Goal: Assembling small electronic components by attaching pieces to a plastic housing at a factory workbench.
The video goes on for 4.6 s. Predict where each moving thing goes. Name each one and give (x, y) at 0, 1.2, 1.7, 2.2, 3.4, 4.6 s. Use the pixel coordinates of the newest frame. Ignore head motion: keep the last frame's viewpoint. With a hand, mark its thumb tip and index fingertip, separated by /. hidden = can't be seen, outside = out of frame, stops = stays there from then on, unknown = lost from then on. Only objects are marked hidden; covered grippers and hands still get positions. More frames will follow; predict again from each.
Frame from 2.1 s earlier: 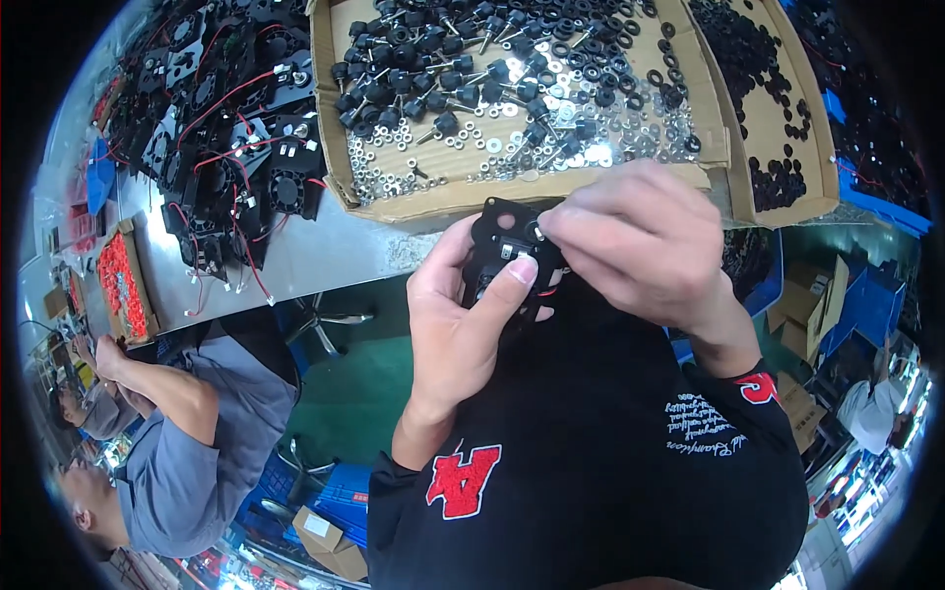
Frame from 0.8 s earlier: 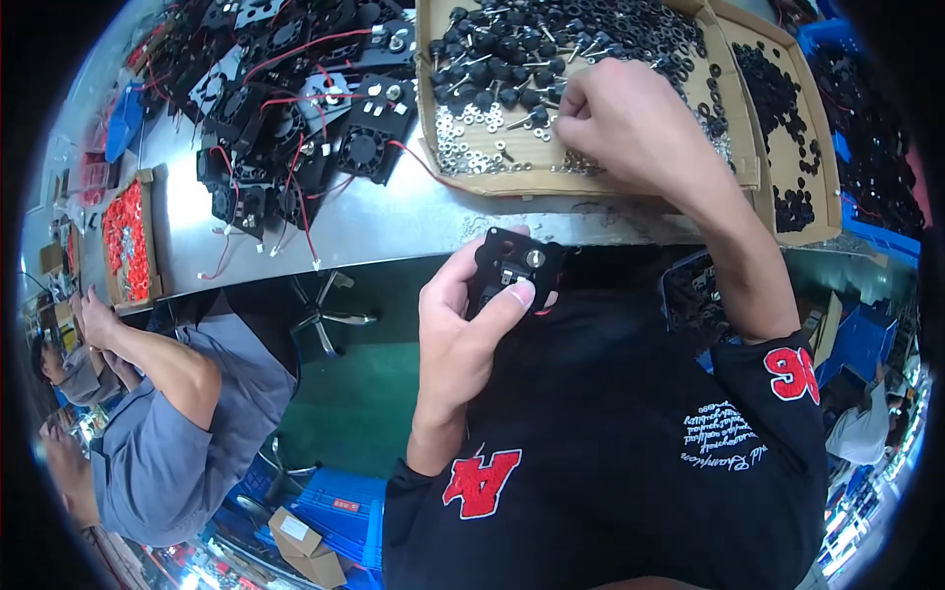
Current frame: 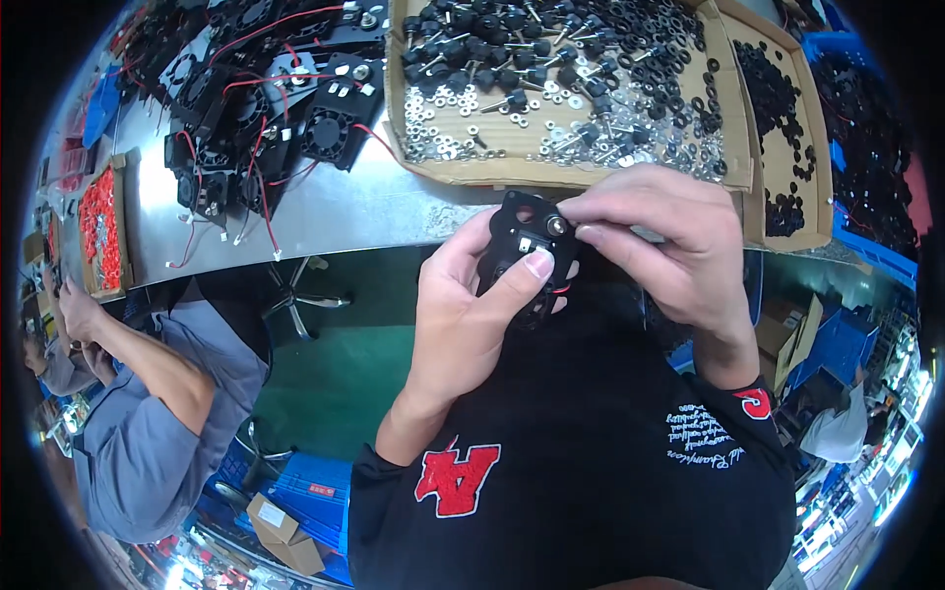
black fan mounting plate with red wire: (527, 255) (555, 250) (552, 257) (536, 256) (199, 155) (211, 183)
small silver nut: (569, 223) (600, 224) (603, 227) (583, 218) hidden hidden
left hand: (552, 248)/(549, 217) (596, 251)/(587, 215) (596, 252)/(588, 215) (578, 246)/(567, 208) (178, 121)/(188, 112) (621, 276)/(623, 263)
right hand: (597, 229)/(582, 205) (644, 244)/(641, 178) (661, 264)/(664, 168) (671, 252)/(683, 170) (739, 216)/(754, 195) (877, 156)/(889, 160)

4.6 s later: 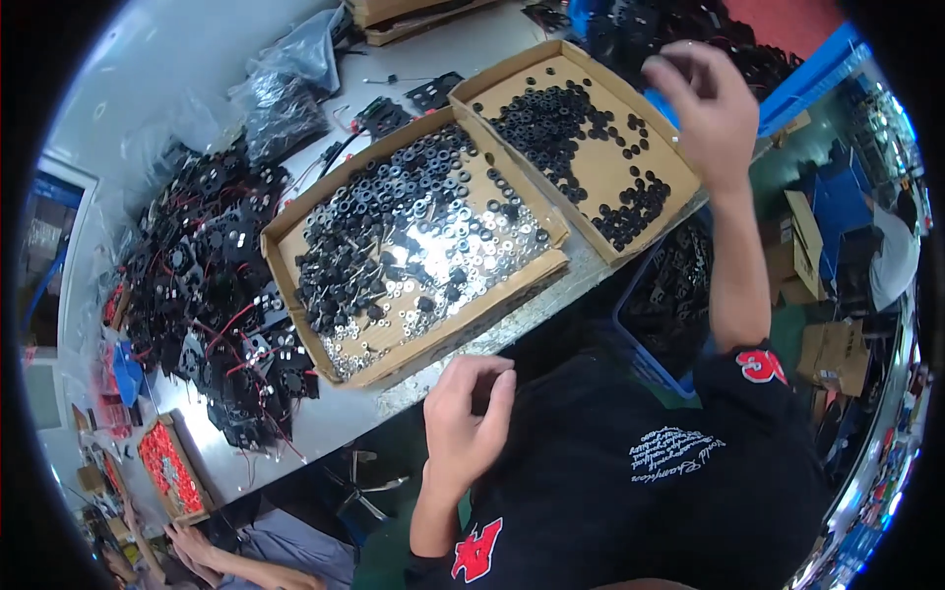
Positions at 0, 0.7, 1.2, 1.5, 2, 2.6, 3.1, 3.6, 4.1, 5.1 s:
black fan mounting plate with red wire: hidden (436, 346) (402, 391) (391, 391) (402, 378) (428, 372) (445, 372) (452, 377) (442, 380) (441, 377)
black knob screw: hidden hidden hidden hidden (402, 219) (471, 348) (489, 349) (505, 343) (498, 352) (479, 334)
black rubber washer: hidden hidden hidden hidden hidden hidden (588, 188) (511, 336) (503, 349) (478, 337)
left hand: (510, 376)/(507, 366) (432, 356)/(412, 318) (453, 380)/(389, 347) (436, 386)/(373, 349) (442, 365)/(420, 341) (464, 360)/(451, 336) (486, 359)/(471, 336) (493, 361)/(483, 340) (485, 364)/(473, 347) (445, 410)/(457, 328)
right hand: (657, 69)/(674, 52) (488, 319)/(442, 300) (498, 316)/(483, 293) (442, 240)/(437, 226) (425, 226)/(421, 217) (519, 301)/(509, 284) (597, 189)/(599, 175) (531, 335)/(516, 312) (527, 350)/(511, 326) (498, 338)/(476, 315)

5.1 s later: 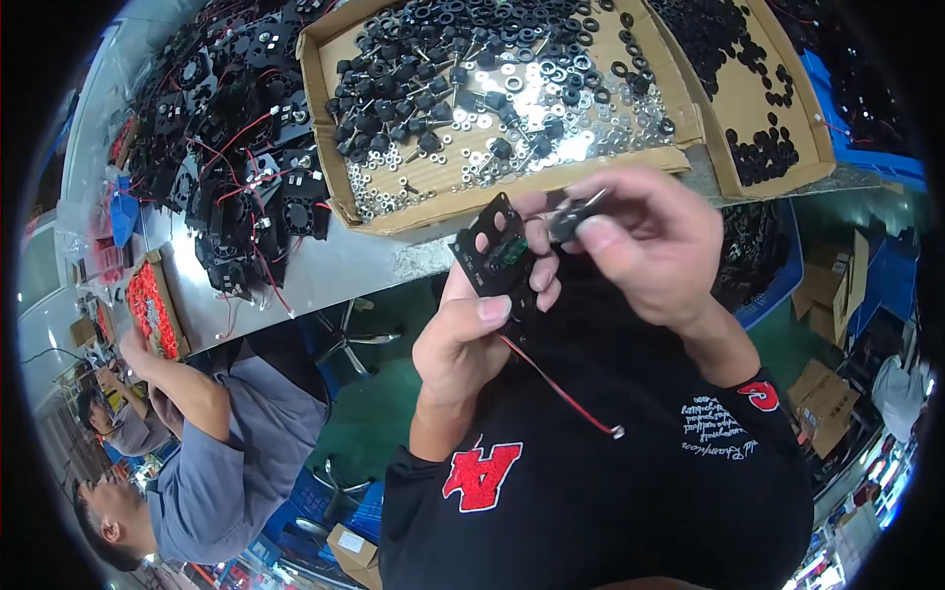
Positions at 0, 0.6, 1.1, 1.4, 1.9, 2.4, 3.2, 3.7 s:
black fan mounting plate with red wire: (498, 258) (510, 254) (513, 276) (523, 276) (519, 282) (485, 273) (476, 261) (489, 261)
black knob screw: (571, 217) (537, 240) (528, 242) (541, 243) (539, 263) (492, 250) (486, 228) hidden
left hand: (497, 308)/(531, 197) (508, 266)/(511, 198) (504, 262)/(510, 206) (527, 275)/(548, 241) (522, 278)/(534, 242) (487, 267)/(496, 231) (484, 251)/(489, 222) (508, 249)/(507, 223)
right hand: (597, 231)/(575, 190) (557, 249)/(540, 210) (569, 245)/(551, 214) (571, 249)/(558, 212) (573, 252)/(559, 228) (571, 78)/(567, 63) (534, 80)/(538, 64) (516, 231)/(504, 214)

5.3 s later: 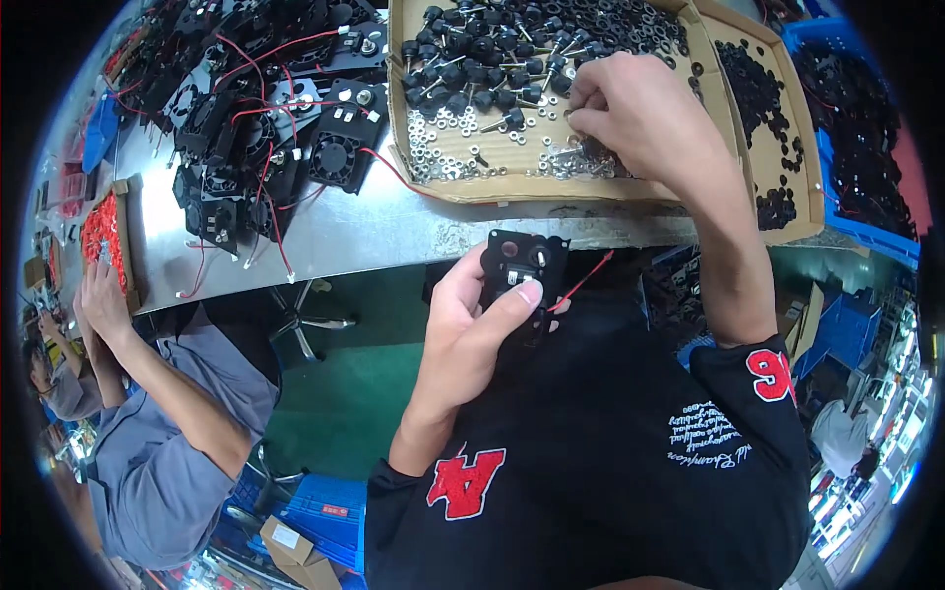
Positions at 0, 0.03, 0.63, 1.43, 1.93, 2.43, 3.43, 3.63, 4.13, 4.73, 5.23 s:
black fan mounting plate with red wire: (523, 282) (523, 280) (521, 274) (545, 267) (541, 272) (514, 276) (523, 274) (521, 272) (540, 265) (556, 261) (564, 256)
black knob screw: (540, 258) (539, 255) (540, 239) (552, 240) (560, 241) (530, 242) (539, 244) (539, 242) (562, 233) (576, 230) (581, 223)
flat silver washer: hidden hidden (555, 117) (570, 232) (560, 241) (530, 243) (539, 244) (539, 242) (562, 233) (576, 230) hidden
small silver nut: hidden hidden hidden hidden hidden hidden (551, 100) (560, 103) (571, 227) (590, 229) (590, 227)
left hand: (538, 285)/(537, 245) (536, 280)/(535, 241) (540, 267)/(535, 234) (573, 259)/(567, 234) (556, 269)/(546, 232) (530, 269)/(526, 233) (541, 268)/(534, 237) (540, 267)/(531, 232) (559, 256)/(547, 224) (581, 254)/(569, 228) (592, 248)/(576, 222)
right hand: (588, 110)/(593, 100) (591, 111)/(595, 102) (571, 118)/(577, 100) (596, 247)/(588, 229) (608, 171)/(611, 157) (564, 109)/(565, 100) (570, 100)/(573, 86) (583, 110)/(582, 99) (608, 235)/(587, 213) (619, 240)/(603, 218) (618, 238)/(603, 214)

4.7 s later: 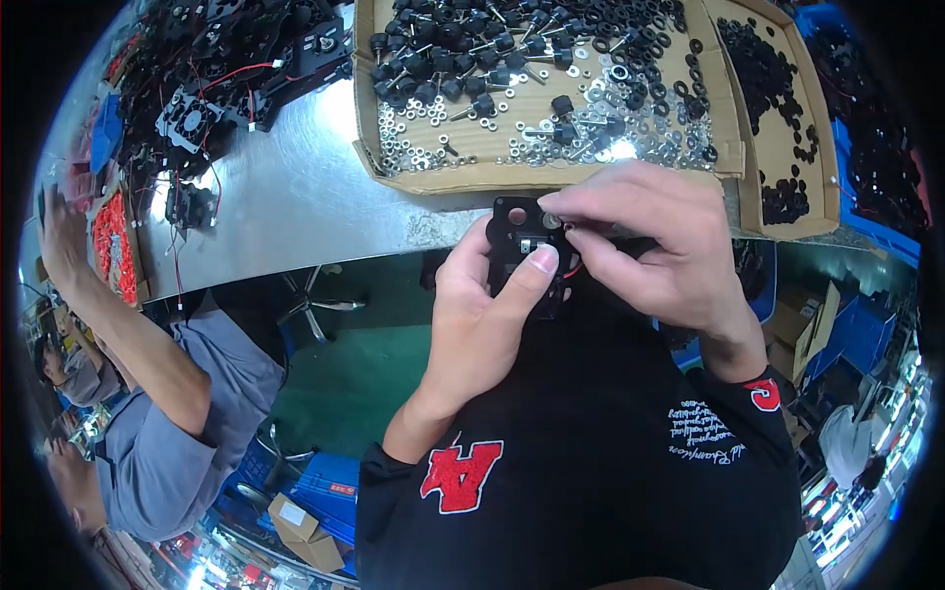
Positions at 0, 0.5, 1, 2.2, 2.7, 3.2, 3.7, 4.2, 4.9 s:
black fan mounting plate with red wire: (529, 252) (538, 247) (538, 237) (535, 245) (555, 245) (568, 258) (575, 256) (586, 253) (572, 241)
black knob screw: (551, 220) (558, 212) (564, 205) (560, 221) (577, 218) (590, 240) hidden hidden hidden
flat silver washer: (551, 220) hidden hidden (558, 221) (577, 218) (588, 241) hidden hidden hidden
small silver nut: (560, 220) (562, 218) (569, 206) (589, 208) (608, 208) (594, 240) (592, 240) (608, 238) (601, 221)
left hand: (553, 246)/(546, 218) (566, 240)/(554, 210) (565, 240)/(530, 196) (554, 248)/(540, 211) (575, 252)/(569, 212) (586, 257)/(587, 231) (599, 257)/(591, 228) (607, 251)/(605, 236) (598, 250)/(590, 215)
right hand: (594, 231)/(572, 208) (595, 229)/(575, 204) (594, 234)/(590, 198) (617, 222)/(603, 190) (632, 223)/(623, 195) (614, 251)/(607, 225) (612, 249)/(601, 222) (626, 252)/(616, 221) (628, 231)/(617, 212)

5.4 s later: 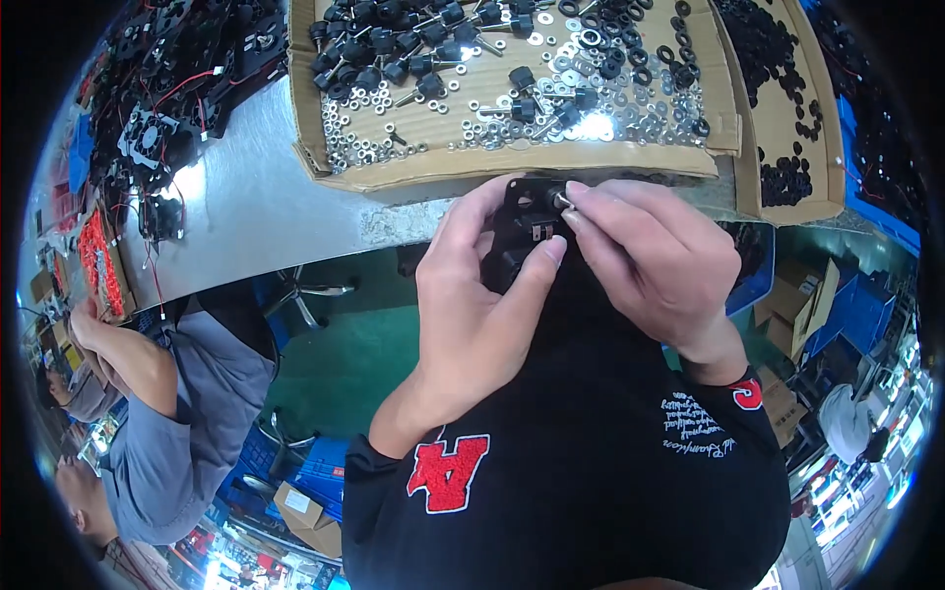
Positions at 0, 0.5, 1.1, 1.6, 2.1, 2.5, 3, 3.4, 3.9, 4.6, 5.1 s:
black fan mounting plate with red wire: (527, 233) (532, 239) (462, 235) (493, 206) (484, 189) (487, 180) (482, 198) (492, 216) (542, 204) (600, 275) (367, 259)
left hand: (559, 249)/(524, 188) (556, 251)/(519, 186) (512, 245)/(485, 188) (534, 222)/(495, 156) (521, 216)/(488, 144) (529, 205)/(492, 132) (525, 224)/(488, 159) (540, 239)/(497, 168) (583, 224)/(550, 157) (609, 284)/(618, 232) (331, 220)/(380, 196)
right hand: (589, 221)/(581, 190) (585, 223)/(589, 206) (501, 224)/(530, 195) (512, 224)/(575, 203) (494, 218)/(548, 207) (517, 197)/(568, 195) (512, 227)/(567, 221) (520, 240)/(572, 235) (593, 238)/(626, 226) (686, 291)/(684, 267) (618, 217)/(630, 186)

